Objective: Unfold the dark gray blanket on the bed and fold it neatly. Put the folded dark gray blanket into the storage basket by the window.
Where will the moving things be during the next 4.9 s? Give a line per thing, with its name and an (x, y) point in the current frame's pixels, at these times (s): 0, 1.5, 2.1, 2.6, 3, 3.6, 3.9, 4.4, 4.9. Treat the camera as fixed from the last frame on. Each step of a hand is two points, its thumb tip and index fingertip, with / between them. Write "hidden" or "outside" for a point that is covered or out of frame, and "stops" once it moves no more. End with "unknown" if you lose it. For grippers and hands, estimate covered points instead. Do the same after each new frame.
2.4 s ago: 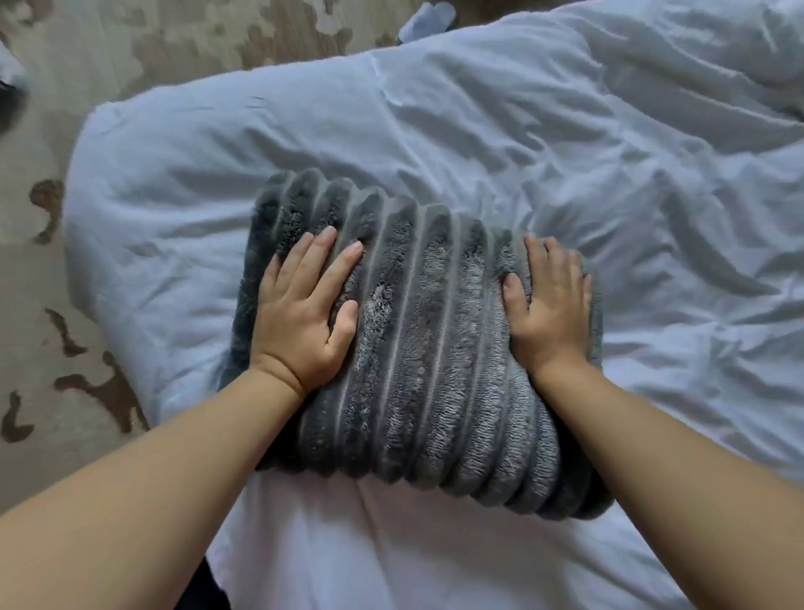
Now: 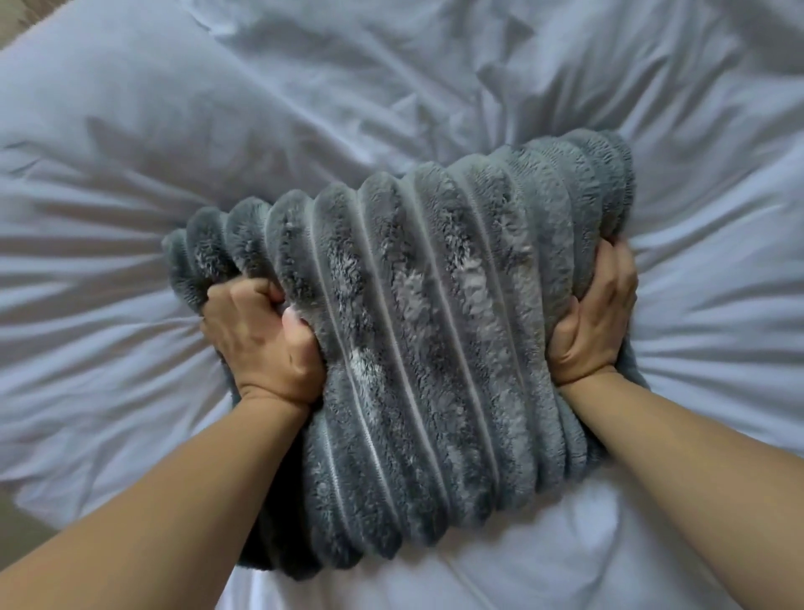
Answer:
dark gray ribbed blanket: (421, 352) hidden hidden hidden hidden hidden hidden hidden outside

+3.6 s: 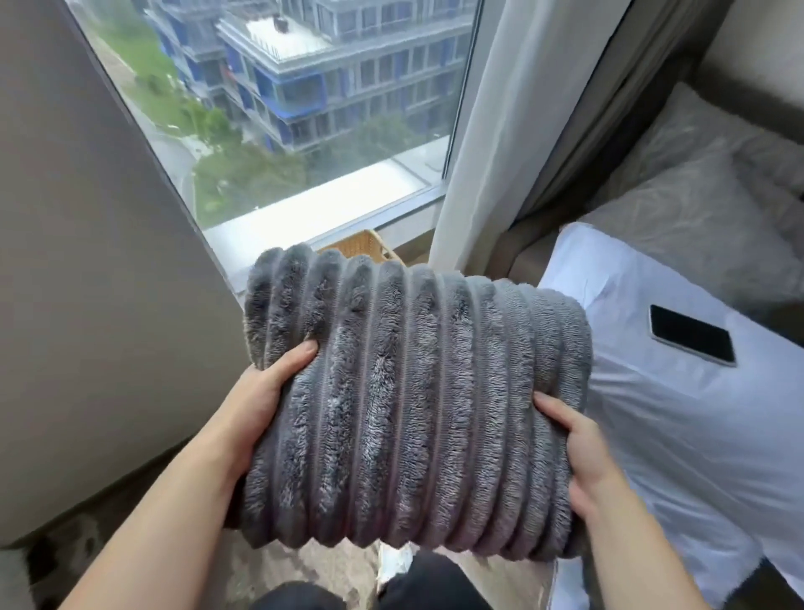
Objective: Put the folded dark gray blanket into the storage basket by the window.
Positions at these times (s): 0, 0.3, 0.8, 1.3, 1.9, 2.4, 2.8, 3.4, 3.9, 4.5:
dark gray ribbed blanket: (415, 405) (353, 266) (332, 211) (323, 274) (332, 272) (340, 293) (338, 306) (338, 307) (339, 318) (336, 304)
left hand: (316, 348)/(325, 342) (264, 219)/(275, 241) (274, 170)/(283, 195) (276, 250)/(284, 273) (294, 258)/(286, 258) (299, 294)/(302, 313) (302, 300)/(293, 322) (325, 301)/(311, 298) (327, 315)/(313, 312) (318, 317)/(300, 328)
right hand: (528, 399)/(503, 396) (432, 239)/(420, 249) (379, 182)/(378, 200) (347, 243)/(354, 255) (361, 247)/(358, 253) (357, 263)/(369, 271) (354, 276)/(366, 284) (348, 287)/(349, 275) (350, 298)/(350, 287) (366, 290)/(381, 289)

